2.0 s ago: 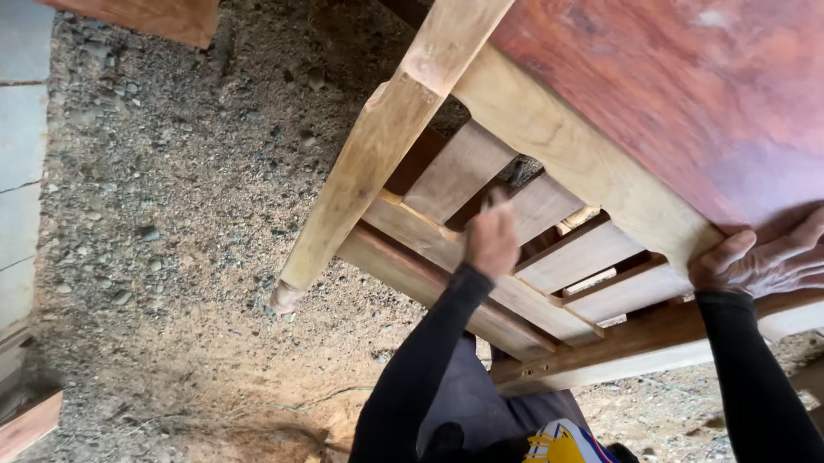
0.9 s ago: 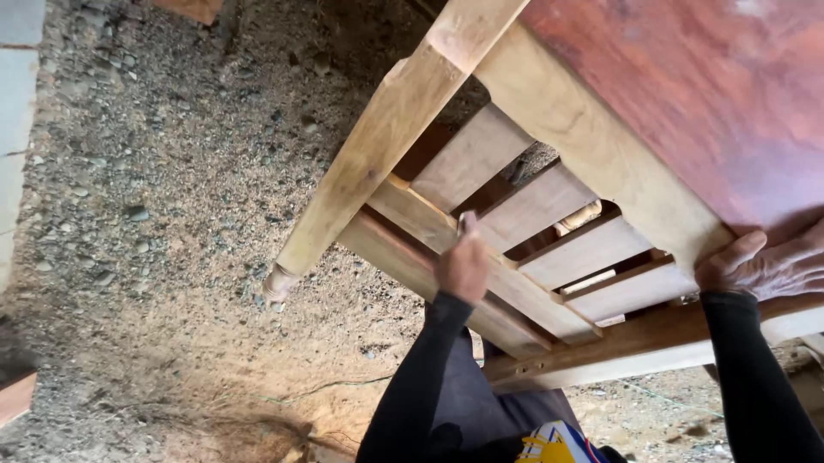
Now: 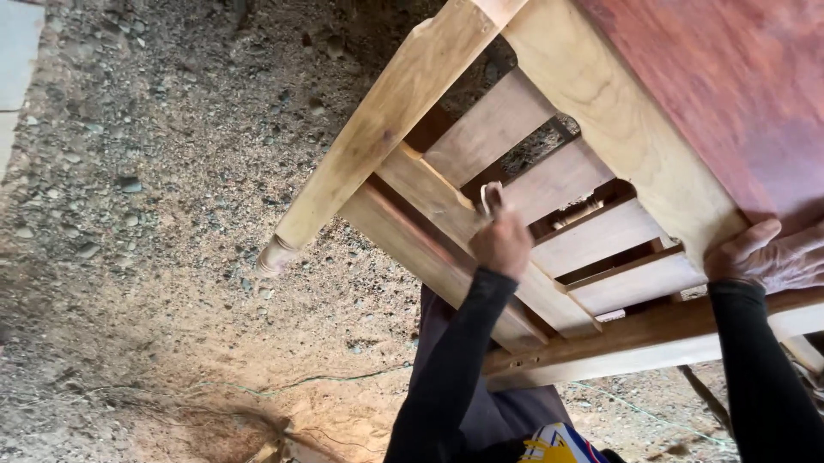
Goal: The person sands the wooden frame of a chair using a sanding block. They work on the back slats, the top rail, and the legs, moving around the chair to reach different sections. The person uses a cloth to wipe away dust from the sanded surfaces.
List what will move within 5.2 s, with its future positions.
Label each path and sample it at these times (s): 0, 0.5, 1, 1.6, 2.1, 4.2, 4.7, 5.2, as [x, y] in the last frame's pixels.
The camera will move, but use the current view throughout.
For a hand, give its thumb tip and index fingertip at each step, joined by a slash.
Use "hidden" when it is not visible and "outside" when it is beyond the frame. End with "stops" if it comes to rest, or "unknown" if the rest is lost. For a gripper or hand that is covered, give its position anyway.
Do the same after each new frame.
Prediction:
small folded piece of sandpaper: [489, 198] [431, 211] [451, 114] [498, 59] [459, 112] hidden hidden hidden
left hand: [510, 202]/[499, 175] [453, 221]/[440, 197] [471, 109]/[469, 144] [507, 66]/[506, 105] [470, 115]/[472, 124] [356, 385]/[342, 369] unknown
right hand: [769, 220]/outside [779, 207]/[802, 195] [816, 57]/outside [785, 51]/outside [801, 57]/[786, 68] [426, 198]/[460, 150] [387, 278]/[407, 234] [387, 286]/[391, 233]

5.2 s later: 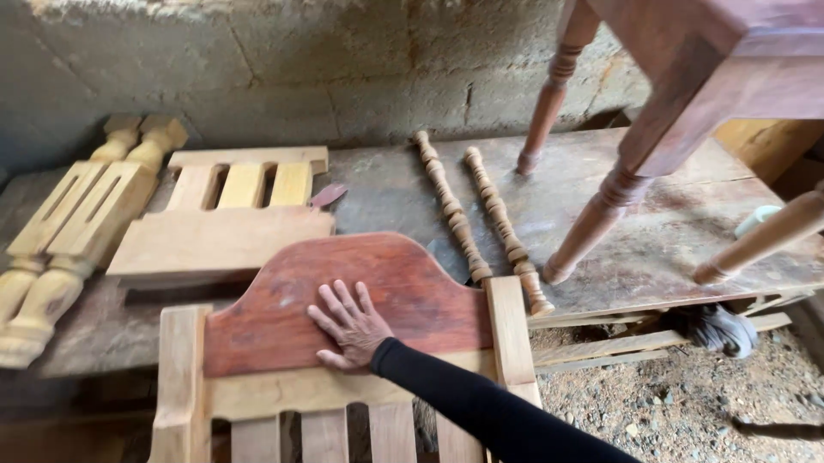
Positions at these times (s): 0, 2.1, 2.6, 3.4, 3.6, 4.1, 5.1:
small folded piece of sandpaper: hidden [339, 283] [359, 168] [357, 159] [362, 144] [369, 129] [357, 138]
left hand: [399, 438]/[392, 433] [347, 282]/[339, 272] [363, 162]/[368, 154] [366, 152]/[352, 144] [378, 141]/[357, 142] [382, 134]/[361, 127] [377, 141]/[358, 137]
right hand: [319, 349]/[313, 298] [523, 147]/[545, 90] [476, 179]/[502, 117] [490, 177]/[511, 111] stops

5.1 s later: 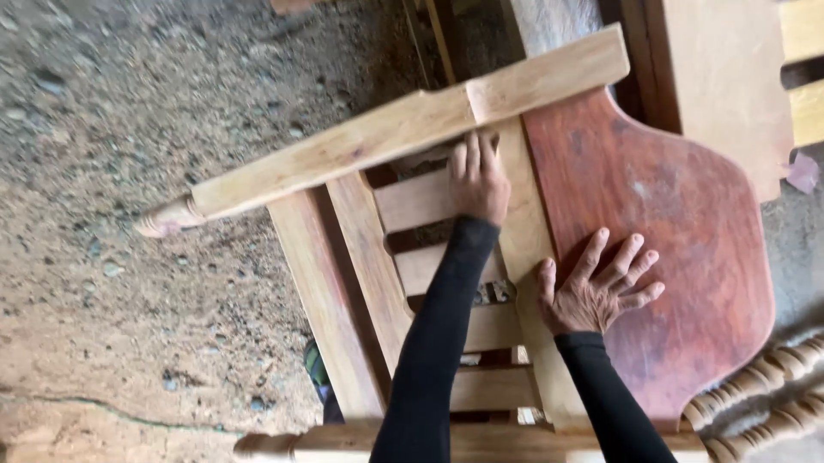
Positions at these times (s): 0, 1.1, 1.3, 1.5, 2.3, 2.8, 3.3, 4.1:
small folded piece of sandpaper: [483, 141] [482, 159] [490, 191] [486, 156] [551, 228] [577, 360] [529, 297] [505, 262]
left hand: [494, 159]/[485, 143] [494, 171]/[475, 157] [497, 186]/[480, 170] [497, 159]/[480, 147] [558, 218]/[549, 202] [583, 359]/[577, 340] [543, 295]/[535, 274] [526, 274]/[519, 256]
right hand: [546, 265]/[605, 234] [546, 268]/[606, 238] [546, 266]/[605, 236] [546, 265]/[606, 234] [689, 189]/[758, 160] [711, 193]/[756, 171] [710, 196]/[750, 179] [712, 201]/[751, 181]

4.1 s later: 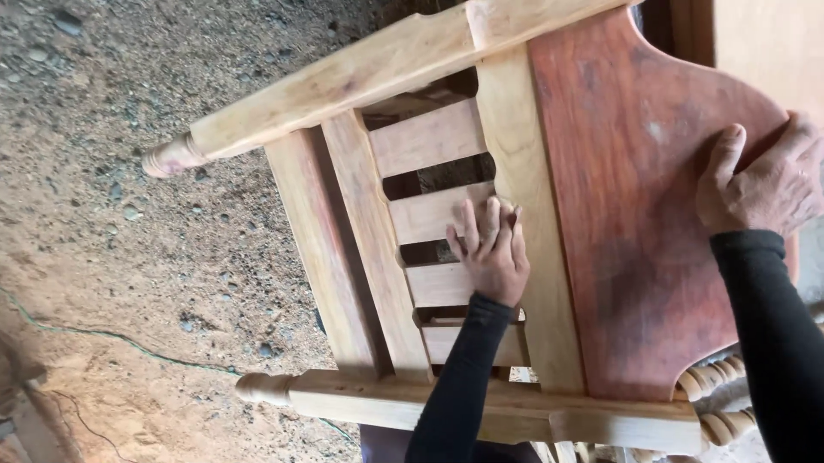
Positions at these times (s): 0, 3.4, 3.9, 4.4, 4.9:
small folded piece of sandpaper: [500, 211] [409, 292] [402, 359] [342, 386] [284, 417]
left hand: [520, 224]/[515, 206] [411, 287]/[410, 300] [409, 361]/[395, 363] [343, 381]/[348, 379] [279, 400]/[279, 402]

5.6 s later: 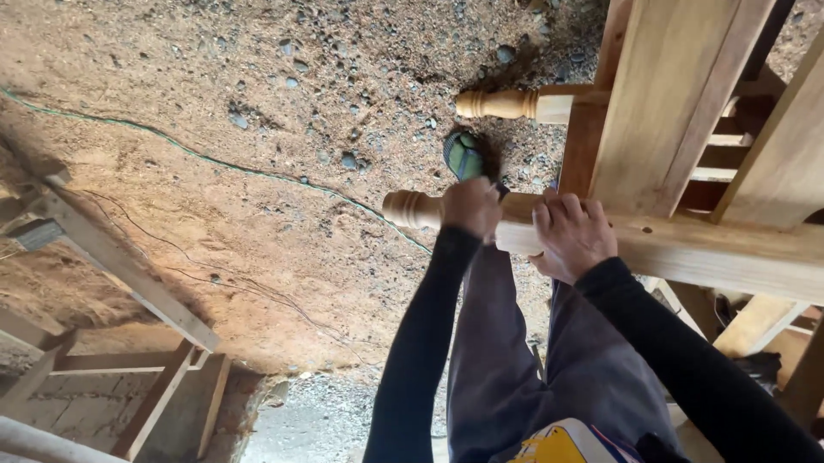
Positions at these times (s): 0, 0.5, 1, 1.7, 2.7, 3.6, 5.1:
small folded piece of sandpaper: [494, 193] [494, 204] [393, 245] [490, 258] [502, 285] [465, 197] [477, 183]
left hand: [496, 186]/[490, 199] [487, 177]/[485, 187] [374, 224]/[386, 204] [491, 261]/[501, 262] [481, 282]/[484, 290] [490, 199]/[488, 180] [497, 198]/[486, 169]
right hand: [537, 260]/[548, 212] [496, 245]/[509, 187] [505, 198]/[507, 203] [499, 271]/[491, 228] [525, 283]/[531, 284] [539, 255]/[540, 205] [543, 222]/[555, 198]

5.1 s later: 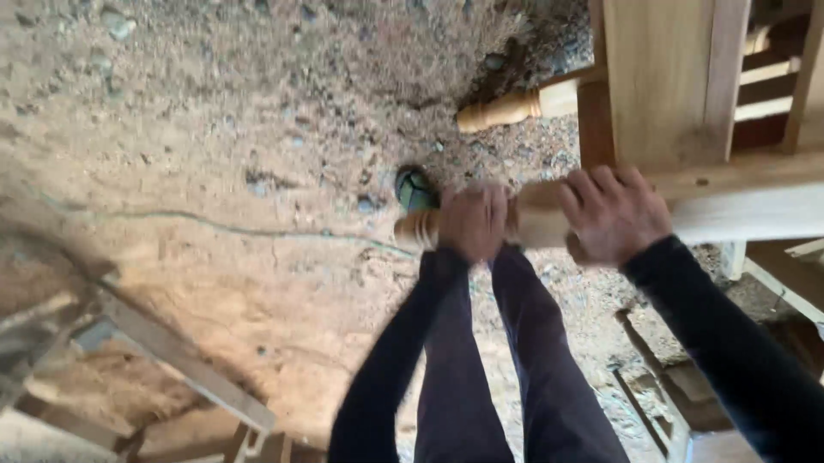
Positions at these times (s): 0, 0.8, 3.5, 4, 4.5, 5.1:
small folded piece of sandpaper: [489, 199] [505, 184] [409, 227] [447, 248] [476, 215] [515, 238]
left hand: [516, 209]/[495, 183] [512, 179]/[512, 195] [421, 238]/[413, 214] [466, 246]/[451, 219] [488, 223]/[468, 193] [527, 254]/[506, 219]

